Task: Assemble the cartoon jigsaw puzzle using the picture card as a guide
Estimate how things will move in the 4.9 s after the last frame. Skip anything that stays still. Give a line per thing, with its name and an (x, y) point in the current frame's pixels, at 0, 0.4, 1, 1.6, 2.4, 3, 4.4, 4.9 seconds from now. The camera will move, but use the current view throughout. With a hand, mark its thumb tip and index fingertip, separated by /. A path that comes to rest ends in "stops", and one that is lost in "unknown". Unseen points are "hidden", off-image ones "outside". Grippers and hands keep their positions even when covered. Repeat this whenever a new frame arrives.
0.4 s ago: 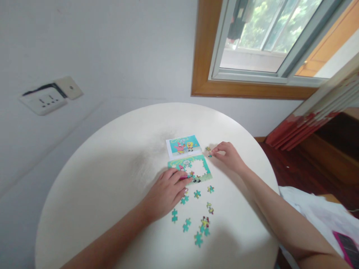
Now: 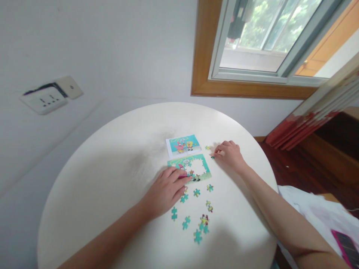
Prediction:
yellow cartoon puzzle piece: (205, 219) (205, 219) (203, 210) (201, 202) (200, 194) (192, 171) (188, 172) (193, 163)
teal puzzle piece: (198, 236) (198, 236) (199, 231) (191, 211) hidden hidden hidden hidden
teal puzzle piece: (204, 228) (204, 228) (203, 224) (196, 207) (193, 203) stops
left hand: (186, 188)/(192, 180) (182, 186)/(188, 182) (200, 241)/(203, 229) (188, 211)/(192, 211) (176, 185)/(184, 182) (185, 180)/(186, 174) (185, 164)/(183, 173) (183, 174)/(185, 171)
right hand: (213, 153)/(216, 153) (211, 220)/(203, 224) (201, 209)/(200, 209) (205, 202)/(201, 203) (203, 200)/(203, 198) (193, 171)/(195, 170) (188, 167)/(191, 171) (194, 159)/(197, 164)

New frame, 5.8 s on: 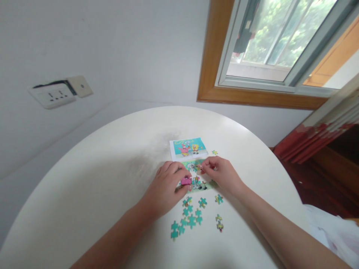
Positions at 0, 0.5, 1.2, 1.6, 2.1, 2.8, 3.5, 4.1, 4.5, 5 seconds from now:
yellow cartoon puzzle piece: (199, 169) (198, 174) (194, 174) (190, 175) (196, 178) (195, 177) (203, 179) (202, 178) (201, 173) (203, 172)
left hand: (189, 186)/(191, 179) (178, 169)/(182, 166) (187, 175)/(188, 177) (184, 172)/(186, 176) (190, 177)/(191, 181) (189, 177)/(190, 181) (188, 178)/(194, 176) (191, 188)/(194, 184) stops
right hand: (201, 167)/(201, 173) (198, 167)/(201, 174) (195, 170)/(195, 178) (196, 173)/(191, 176) (197, 171)/(195, 175) (195, 172)/(195, 177) (203, 175)/(205, 178) (203, 174)/(202, 178) (206, 170)/(199, 170) (204, 170)/(204, 169)

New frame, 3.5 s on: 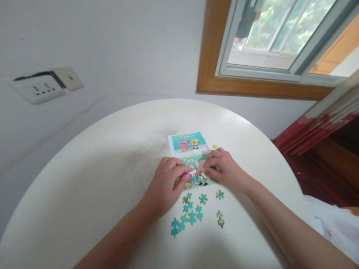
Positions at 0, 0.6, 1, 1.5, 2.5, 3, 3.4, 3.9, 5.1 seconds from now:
yellow cartoon puzzle piece: (203, 174) (202, 173) (201, 168) (203, 168) (203, 174) (206, 167) (204, 172) (195, 175) (203, 174)
left hand: (187, 174)/(194, 172) (191, 184)/(195, 180) (191, 185)/(194, 180) (191, 185)/(194, 181) (191, 184)/(195, 180) (189, 177)/(193, 175) (188, 176)/(192, 176) (195, 176)/(195, 182) (194, 185)/(197, 182)
right hand: (204, 170)/(205, 173) (203, 169)/(203, 174) (207, 165)/(199, 166) (205, 165)/(204, 165) (204, 167)/(205, 172) (206, 159)/(209, 165) (204, 164)/(204, 168) (198, 169)/(200, 175) (206, 170)/(208, 175)

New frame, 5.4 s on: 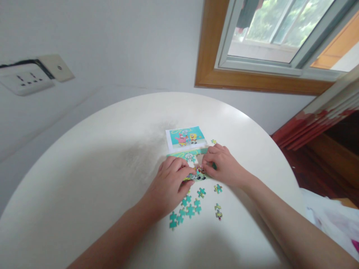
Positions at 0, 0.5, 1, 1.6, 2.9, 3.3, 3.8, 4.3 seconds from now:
yellow cartoon puzzle piece: (201, 170) (201, 170) (202, 169) (203, 168) (204, 167) (205, 167) (204, 167) (201, 162)
left hand: (191, 181)/(194, 176) (190, 180)/(194, 176) (187, 171)/(191, 168) (186, 171)/(191, 169) (189, 177)/(197, 176) (189, 177)/(198, 175) (190, 177)/(198, 175) (177, 168)/(185, 163)
right hand: (203, 166)/(205, 169) (203, 167)/(206, 170) (209, 151)/(209, 160) (207, 168)/(202, 166) (206, 165)/(205, 166) (206, 167)/(204, 169) (206, 167)/(204, 169) (205, 160)/(201, 162)

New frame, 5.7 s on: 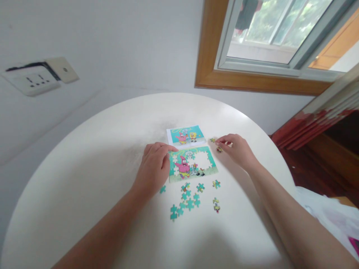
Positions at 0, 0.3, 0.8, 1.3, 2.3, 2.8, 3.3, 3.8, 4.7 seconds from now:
teal and yellow puzzle piece: hidden (217, 144) (195, 164) (195, 165) (195, 166) (194, 166) (194, 165) (191, 161) (188, 169)
left hand: (166, 156)/(176, 153) (172, 157)/(178, 155) (187, 173)/(190, 170) (188, 173)/(190, 169) (189, 172)/(190, 169) (192, 174)/(191, 168) (194, 174)/(191, 169) (186, 161)/(188, 161) (175, 163)/(173, 165)
right hand: (219, 143)/(216, 144) (218, 143)/(215, 145) (200, 168)/(195, 163) (200, 168)/(194, 164) (198, 169)/(196, 163) (199, 167)/(197, 166) (201, 169)/(195, 165) (201, 163)/(192, 159) (195, 170)/(187, 171)

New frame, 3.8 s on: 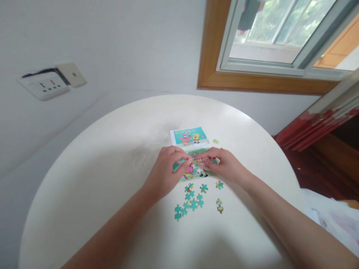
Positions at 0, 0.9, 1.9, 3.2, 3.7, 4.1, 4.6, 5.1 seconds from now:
teal and yellow puzzle piece: (195, 161) (191, 169) (193, 168) (194, 164) stops
left hand: (190, 161)/(192, 161) (178, 163)/(177, 165) (187, 161)/(186, 162) (189, 168)/(188, 162) stops
right hand: (204, 163)/(196, 160) (198, 170)/(190, 171) (196, 163)/(196, 170) (197, 162)/(196, 164) (197, 162)/(196, 162) (202, 153)/(199, 154) (204, 166)/(193, 164) (197, 168)/(194, 159)

